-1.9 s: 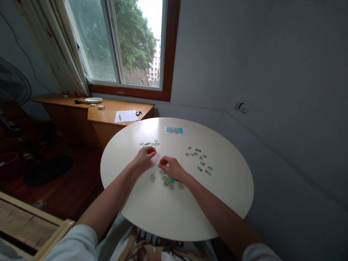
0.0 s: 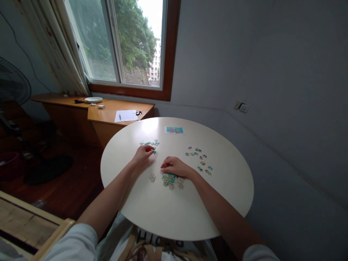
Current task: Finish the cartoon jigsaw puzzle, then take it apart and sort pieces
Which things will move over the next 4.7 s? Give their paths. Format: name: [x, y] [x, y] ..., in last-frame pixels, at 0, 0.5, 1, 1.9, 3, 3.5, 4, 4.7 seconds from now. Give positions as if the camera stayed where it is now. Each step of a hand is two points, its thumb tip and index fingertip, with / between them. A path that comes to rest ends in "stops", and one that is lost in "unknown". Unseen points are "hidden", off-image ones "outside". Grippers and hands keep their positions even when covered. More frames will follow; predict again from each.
pale green jigsaw piece: [162, 173] [162, 173] [163, 171] [163, 171] [165, 159] [167, 157] [166, 154] [167, 154]
right hand: [162, 171]/[161, 170] [162, 173]/[161, 171] [162, 172]/[162, 170] [162, 172]/[162, 170] [165, 160]/[165, 160] [167, 157]/[166, 156] [168, 155]/[167, 154] [170, 155]/[168, 154]

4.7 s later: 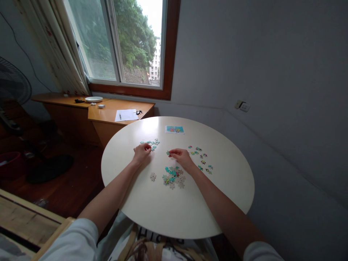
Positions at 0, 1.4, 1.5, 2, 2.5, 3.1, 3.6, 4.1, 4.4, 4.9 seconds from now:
pale green jigsaw piece: [168, 153] [190, 150] [190, 151] [192, 155] [192, 156] [188, 152] [172, 154] [168, 157] [156, 147] [141, 147]
left hand: [150, 149]/[152, 150] [150, 148]/[152, 149] [150, 148]/[152, 149] [150, 148]/[152, 149] [150, 148]/[152, 149] [151, 148]/[152, 149] [163, 156]/[166, 155] [165, 160]/[168, 160] [156, 148]/[156, 148] [142, 145]/[142, 144]
right hand: [170, 154]/[169, 153] [191, 150]/[189, 149] [191, 151]/[190, 151] [192, 155]/[191, 156] [190, 156]/[191, 156] [187, 153]/[188, 152] [174, 154]/[173, 153] [169, 158]/[169, 156] [169, 161]/[168, 160] [168, 171]/[166, 167]

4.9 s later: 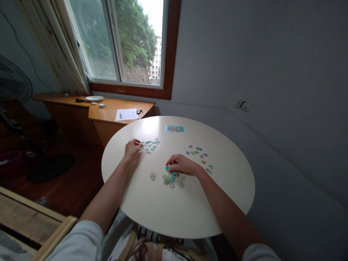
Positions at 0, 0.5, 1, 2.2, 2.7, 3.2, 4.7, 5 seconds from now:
turquoise jigsaw piece: [167, 168] [167, 168] [167, 168] [169, 166] [170, 164] [169, 159] [167, 157] [167, 157]
right hand: [168, 171]/[166, 167] [168, 171]/[166, 168] [168, 171]/[165, 167] [167, 167]/[169, 166] [167, 163]/[169, 162] [169, 158]/[169, 157] stops

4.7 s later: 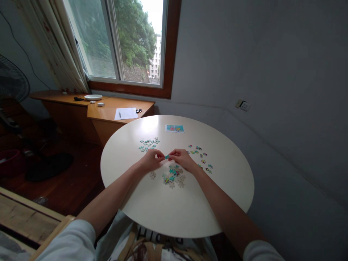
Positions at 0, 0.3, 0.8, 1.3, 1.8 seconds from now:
turquoise jigsaw piece: [166, 157] [166, 157] [166, 156] [160, 150] [153, 151]
left hand: [165, 158]/[164, 159] [164, 157]/[164, 159] [164, 156]/[163, 158] [157, 151]/[157, 153] [151, 151]/[151, 154]
right hand: [168, 157]/[169, 156] [167, 157]/[169, 156] [167, 157]/[169, 156] [171, 164]/[172, 164] [171, 169]/[172, 168]

